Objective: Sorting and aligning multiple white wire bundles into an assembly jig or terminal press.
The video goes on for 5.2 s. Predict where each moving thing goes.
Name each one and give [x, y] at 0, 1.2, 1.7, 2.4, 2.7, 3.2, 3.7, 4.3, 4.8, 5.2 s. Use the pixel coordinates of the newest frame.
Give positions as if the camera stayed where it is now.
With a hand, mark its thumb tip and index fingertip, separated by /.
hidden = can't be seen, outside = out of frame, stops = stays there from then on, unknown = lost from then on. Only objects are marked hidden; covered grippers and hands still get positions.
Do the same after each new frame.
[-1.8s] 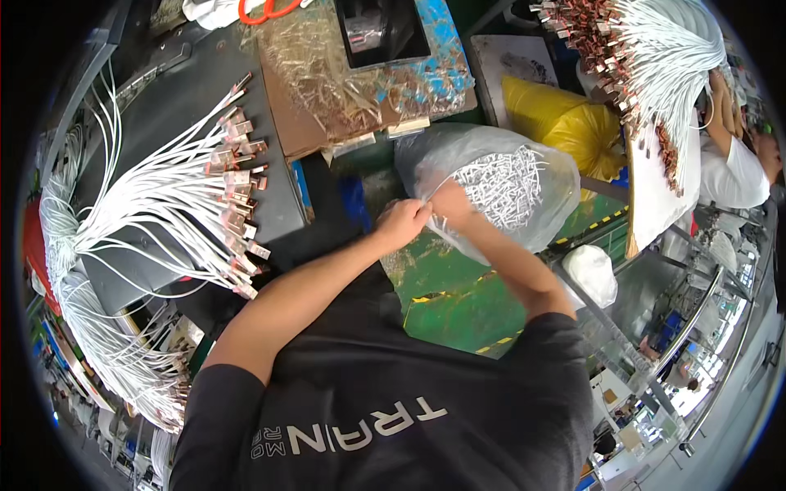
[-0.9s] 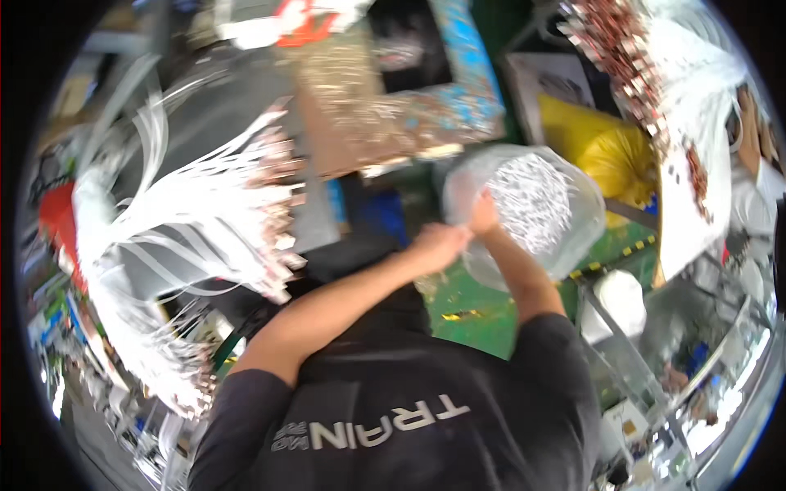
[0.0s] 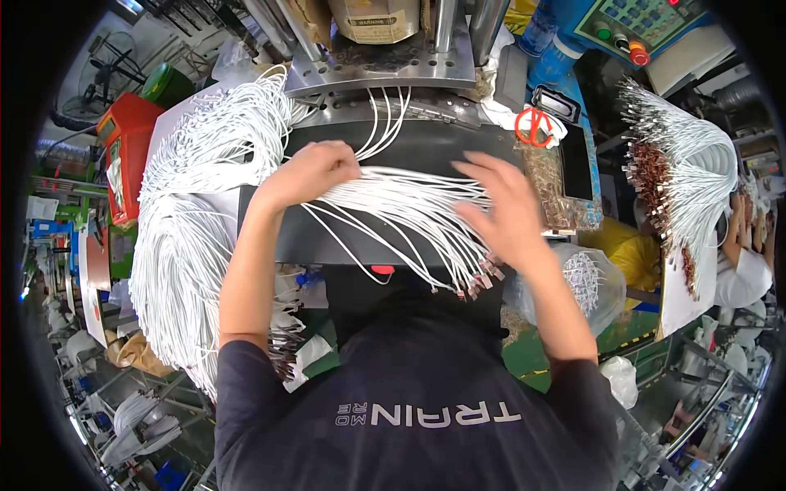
bundle of white USB cables: [405, 206] [427, 224] stops
metal jig bar: [438, 115] [438, 115] [442, 110] [441, 128] [445, 130] [447, 133] [459, 138] [457, 137] [448, 141] [447, 145]
four white USB cables: hidden [427, 191] [417, 167] [427, 178] [417, 181] [423, 183] [427, 184] [425, 183] [425, 189] [429, 190]
left hand: [354, 168]/[352, 165] [452, 166]/[460, 177] [424, 138]/[431, 141] [445, 160]/[443, 165] [439, 153]/[439, 162] [444, 149]/[445, 163] [435, 142]/[436, 152] [430, 139]/[431, 150] [420, 162]/[412, 177] [422, 162]/[410, 179]
right hand: [467, 193]/[468, 164] [437, 151]/[429, 150] [459, 129]/[452, 105] [455, 139]/[447, 130] [457, 143]/[452, 133] [456, 148]/[447, 139] [452, 149]/[453, 139] [453, 155]/[461, 142] [452, 164]/[456, 148] [452, 167]/[455, 153]

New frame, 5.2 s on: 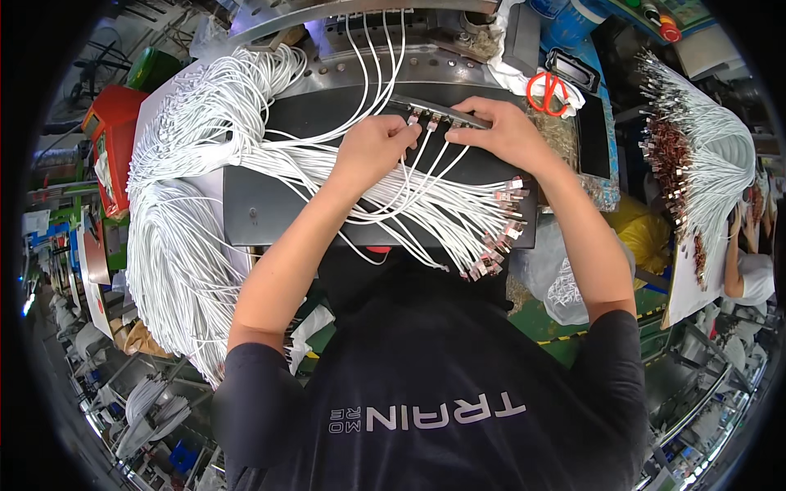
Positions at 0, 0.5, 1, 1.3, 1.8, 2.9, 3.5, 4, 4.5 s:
metal jig bar: [442, 112] [437, 106] [437, 106] [418, 107] hidden hidden hidden hidden hidden
metal jig bar: hidden [438, 45] [385, 34] [432, 74] stops
white plastic runner: hidden hidden [374, 51] [427, 88] stops
four white USB cables: [378, 71] [377, 77] [134, 116] hidden hidden hidden hidden hidden hidden
four white USB cables: [424, 162] [433, 157] [433, 157] [429, 149] [382, 67] [372, 91] [377, 80] stops
left hand: [417, 129]/[404, 148] [377, 34]/[392, 53] [148, 112]/[158, 132] [435, 199]/[434, 173] [410, 113]/[395, 113] [370, 34]/[361, 5] [357, 44]/[352, 40] [302, 248]/[318, 258] [314, 250]/[323, 252]
right hand: [451, 134]/[455, 118] outside [408, 15]/[414, 13] [476, 97]/[474, 78] outside [378, 35]/[388, 4] [418, 45]/[424, 34] [502, 268]/[504, 262] [518, 279]/[533, 250]

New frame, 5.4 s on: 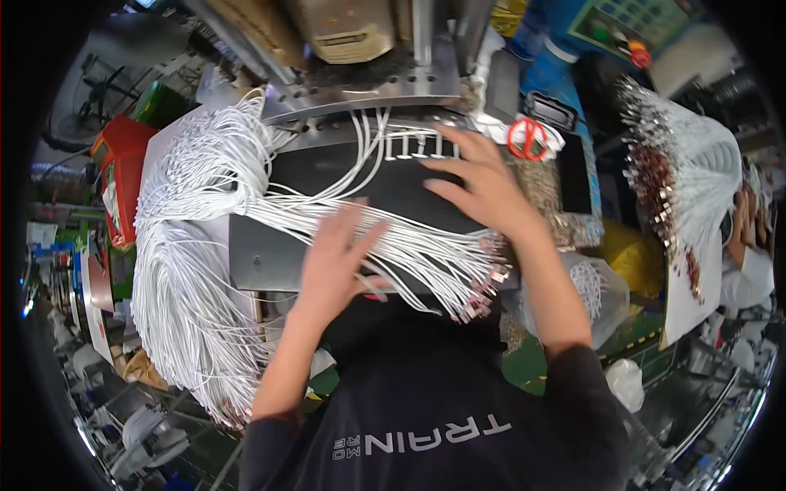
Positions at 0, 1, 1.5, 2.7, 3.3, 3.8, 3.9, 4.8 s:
bundle of white USB cables: [399, 245] [426, 213] [394, 207] [390, 214] [412, 238] stops
four white USB cables: hidden hidden hidden [405, 203] [419, 224] [388, 192] [393, 192] [408, 207]
left hand: [382, 276]/[382, 224] [405, 206]/[398, 189] [363, 197]/[354, 189] [405, 202]/[388, 216] [429, 229]/[438, 241] [399, 135]/[412, 141] [401, 140]/[412, 147] [428, 179]/[431, 191]
right hand: [447, 181]/[443, 166] [520, 223]/[524, 203] [418, 190]/[421, 175] [448, 208]/[431, 191] [427, 182]/[417, 173] [455, 150]/[454, 132] [454, 145]/[450, 120] [444, 154]/[437, 142]

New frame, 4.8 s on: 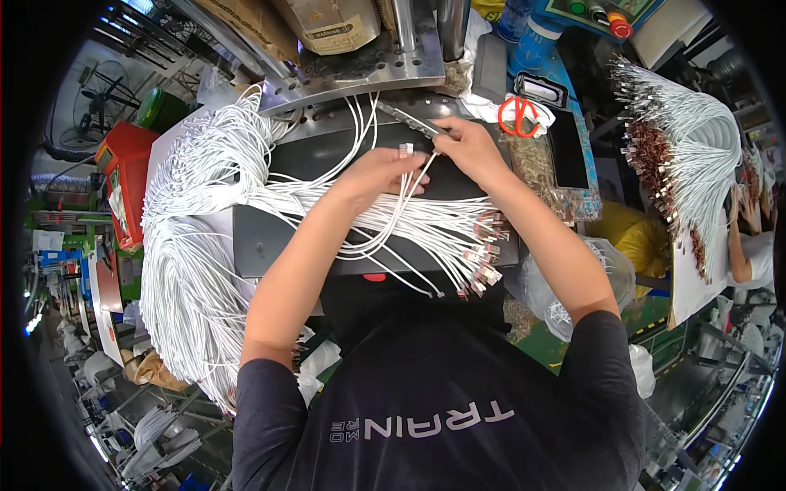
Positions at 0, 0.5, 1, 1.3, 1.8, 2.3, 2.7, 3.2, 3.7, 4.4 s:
metal jig bar: [413, 122] [410, 132] [413, 130] [417, 127] [420, 133] [419, 136] [428, 132] [426, 140] [419, 151] [419, 151]
four white USB cables: [361, 125] [361, 125] [361, 125] [361, 125] [361, 125] [361, 125] [361, 125] [361, 125] [361, 125] [156, 156]
left hand: [422, 160]/[426, 172] [417, 160]/[417, 170] [411, 160]/[416, 168] [413, 160]/[414, 171] [412, 157]/[415, 166] [411, 157]/[412, 166] [399, 154]/[403, 167] [399, 151]/[405, 172] [345, 88]/[355, 99] [163, 153]/[171, 166]
right hand: [437, 137]/[431, 126] [436, 148]/[428, 138] [436, 147]/[428, 137] [438, 145]/[430, 133] [430, 153]/[433, 138] [427, 159]/[434, 143] [440, 152]/[443, 139] [439, 163]/[440, 150] [416, 71]/[419, 59] [381, 55]/[386, 50]

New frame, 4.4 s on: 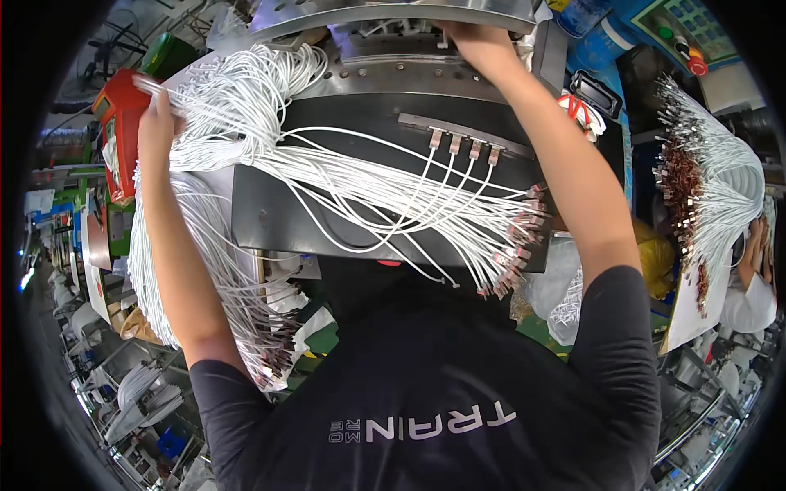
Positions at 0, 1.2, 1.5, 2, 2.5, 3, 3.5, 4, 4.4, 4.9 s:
metal jig bar: [448, 31] [469, 97] stops
four white USB cables: [448, 182] [393, 104] [398, 99] [399, 92] [413, 95] stops
left hand: [169, 95]/[177, 110] [421, 47]/[413, 47] [404, 40]/[400, 18] [391, 50]/[384, 23] [313, 250]/[322, 251] [293, 249]/[300, 240] [329, 261]/[334, 262] [455, 197]/[454, 152] [356, 160]/[346, 142] [399, 150]/[392, 149]
right hand: [440, 18]/[445, 14] [450, 2]/outside [416, 44]/[425, 16] [420, 49]/[427, 23] [505, 292]/[503, 277] [484, 279]/[493, 256] [502, 281]/[502, 273] [493, 135]/[483, 124] [582, 300]/[579, 305] [480, 160]/[483, 118]

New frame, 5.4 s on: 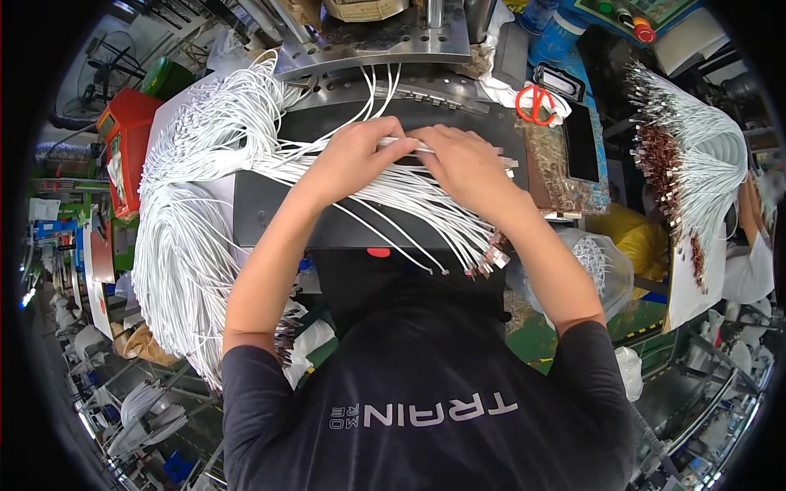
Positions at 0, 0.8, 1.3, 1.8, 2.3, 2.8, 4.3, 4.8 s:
bundle of white USB cables: [399, 187] [417, 205] stops
metal jig bar: [436, 102] [436, 102] [434, 105] [434, 110] [433, 107] [431, 103] [439, 119] [430, 129]
four white USB cables: [405, 145] [396, 156] [409, 168] [405, 168] [406, 169] [408, 168] [423, 169] [423, 178]
left hand: [395, 136]/[381, 144] [408, 116]/[419, 125] [428, 136]/[429, 140] [431, 144]/[430, 150] [435, 141]/[432, 151] [438, 137]/[436, 148] [423, 130]/[428, 146] [414, 143]/[411, 160]
right hand: [446, 155]/[438, 139] [451, 166]/[450, 157] [448, 121]/[439, 102] [453, 115]/[436, 113] [457, 116]/[440, 111] [450, 121]/[442, 108] [447, 144]/[448, 131] [448, 146]/[453, 139]

